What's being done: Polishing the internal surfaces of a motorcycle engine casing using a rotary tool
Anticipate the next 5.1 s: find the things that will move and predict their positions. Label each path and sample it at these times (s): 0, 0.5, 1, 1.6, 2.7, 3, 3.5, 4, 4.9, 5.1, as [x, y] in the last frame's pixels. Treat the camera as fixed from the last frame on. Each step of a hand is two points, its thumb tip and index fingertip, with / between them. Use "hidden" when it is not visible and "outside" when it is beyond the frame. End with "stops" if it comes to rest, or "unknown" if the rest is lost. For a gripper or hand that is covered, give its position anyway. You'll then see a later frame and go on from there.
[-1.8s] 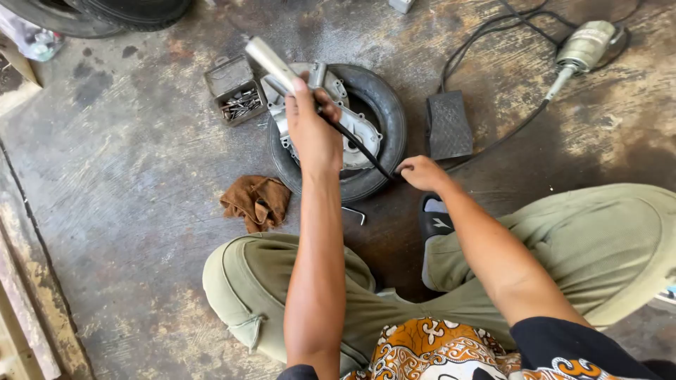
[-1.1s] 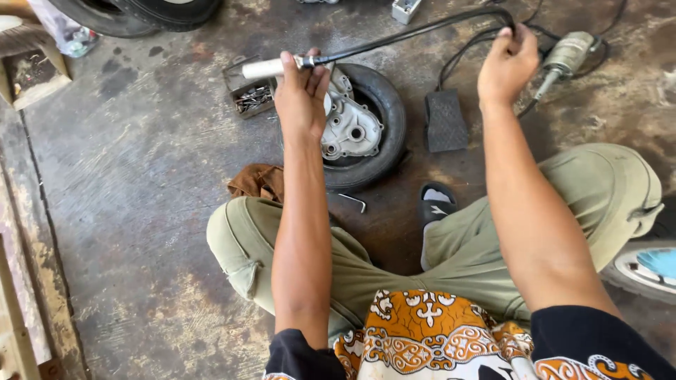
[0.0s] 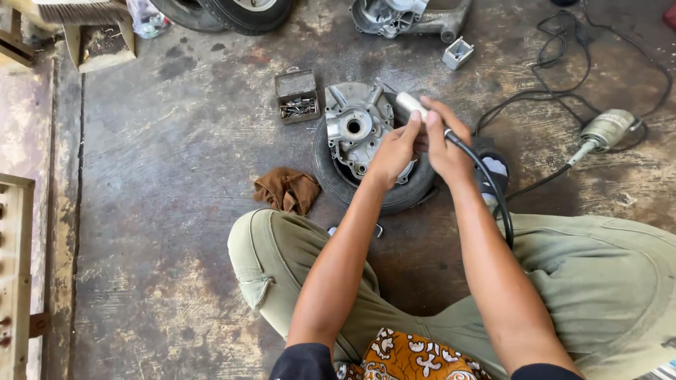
silver rotary tool handpiece with black flexible shaft: [418, 111] [456, 94] [456, 80] [414, 102] [426, 147] [427, 146] [425, 147] [422, 154] stops
small black rubber tire: [377, 151] [383, 167] [387, 169] [394, 173] [389, 157] stops
gray aluminum engine casing half: [361, 131] [361, 131] [379, 154] [379, 152] [376, 139] stops
left hand: [420, 113]/[433, 135] [394, 225]/[378, 225] [381, 233]/[369, 215] [398, 241]/[385, 216] [412, 151]/[415, 155] [411, 149]/[415, 154] [410, 152]/[414, 156] [407, 162]/[411, 164] stops
right hand: [431, 116]/[421, 98] [459, 102]/[460, 88] [451, 81]/[454, 66] [412, 107]/[398, 90] [414, 149]/[413, 134] [416, 148]/[417, 137] [412, 142]/[411, 135] [409, 148]/[405, 141] stops

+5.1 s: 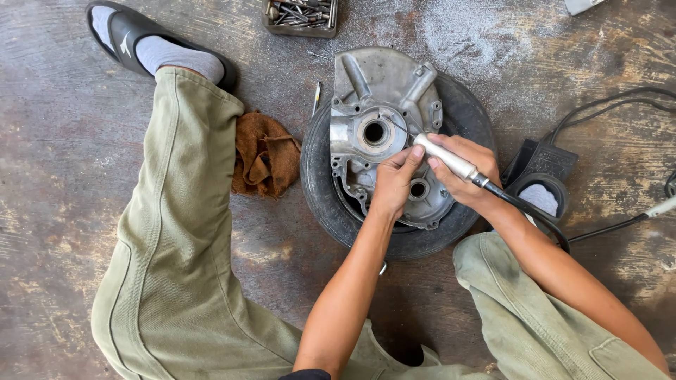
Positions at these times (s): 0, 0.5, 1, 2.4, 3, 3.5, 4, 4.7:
silver rotary tool handpiece with black flexible shaft: [446, 156] [446, 156] [447, 155] [445, 151] [448, 152] [446, 145] [444, 133] [431, 101]
left hand: [420, 148]/[425, 148] [420, 147]/[424, 146] [420, 148]/[425, 147] [418, 146]/[422, 145] [422, 146]/[426, 144] [420, 144]/[425, 145] [417, 132]/[424, 134] [406, 153]/[414, 165]
right hand: [429, 157]/[428, 135] [428, 156]/[428, 135] [428, 155]/[429, 134] [426, 151]/[429, 132] [433, 150]/[433, 131] [428, 146]/[429, 126] [430, 135]/[428, 118] [422, 107]/[417, 96]

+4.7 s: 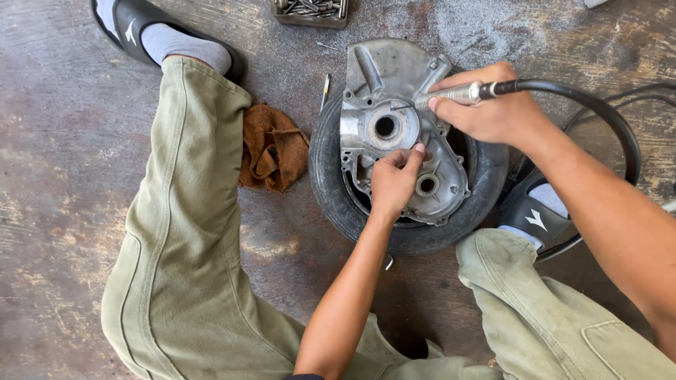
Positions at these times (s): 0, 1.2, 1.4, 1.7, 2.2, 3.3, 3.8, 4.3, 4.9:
silver rotary tool handpiece with black flexible shaft: [449, 97] [446, 92] [452, 96] [468, 127] [459, 154] [456, 154] [458, 138] stops
left hand: [420, 149]/[426, 162] [421, 146]/[426, 151] [422, 146]/[427, 150] [434, 145]/[438, 146] [431, 145]/[440, 146] [430, 145]/[436, 146] [430, 133]/[440, 138] stops
right hand: [440, 103]/[434, 92] [437, 99]/[433, 89] [442, 102]/[435, 89] [457, 126]/[448, 113] [446, 151]/[444, 131] [442, 150]/[441, 132] [444, 135]/[443, 121] stops

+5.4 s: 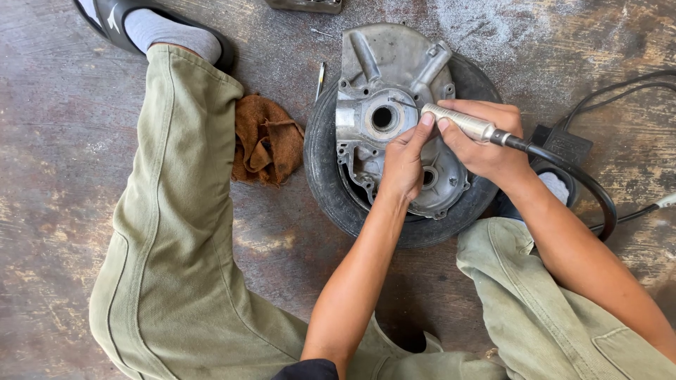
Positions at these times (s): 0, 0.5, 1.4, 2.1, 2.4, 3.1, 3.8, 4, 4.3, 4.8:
silver rotary tool handpiece with black flexible shaft: [458, 121] [460, 124] [459, 126] [468, 133] stops
left hand: [430, 116]/[439, 123] [431, 119]/[438, 125] [431, 121]/[437, 126] [438, 128]/[441, 133] stops
right hand: [442, 117]/[442, 104] [443, 121]/[443, 107] [443, 123]/[444, 109] [452, 128]/[454, 111] stops

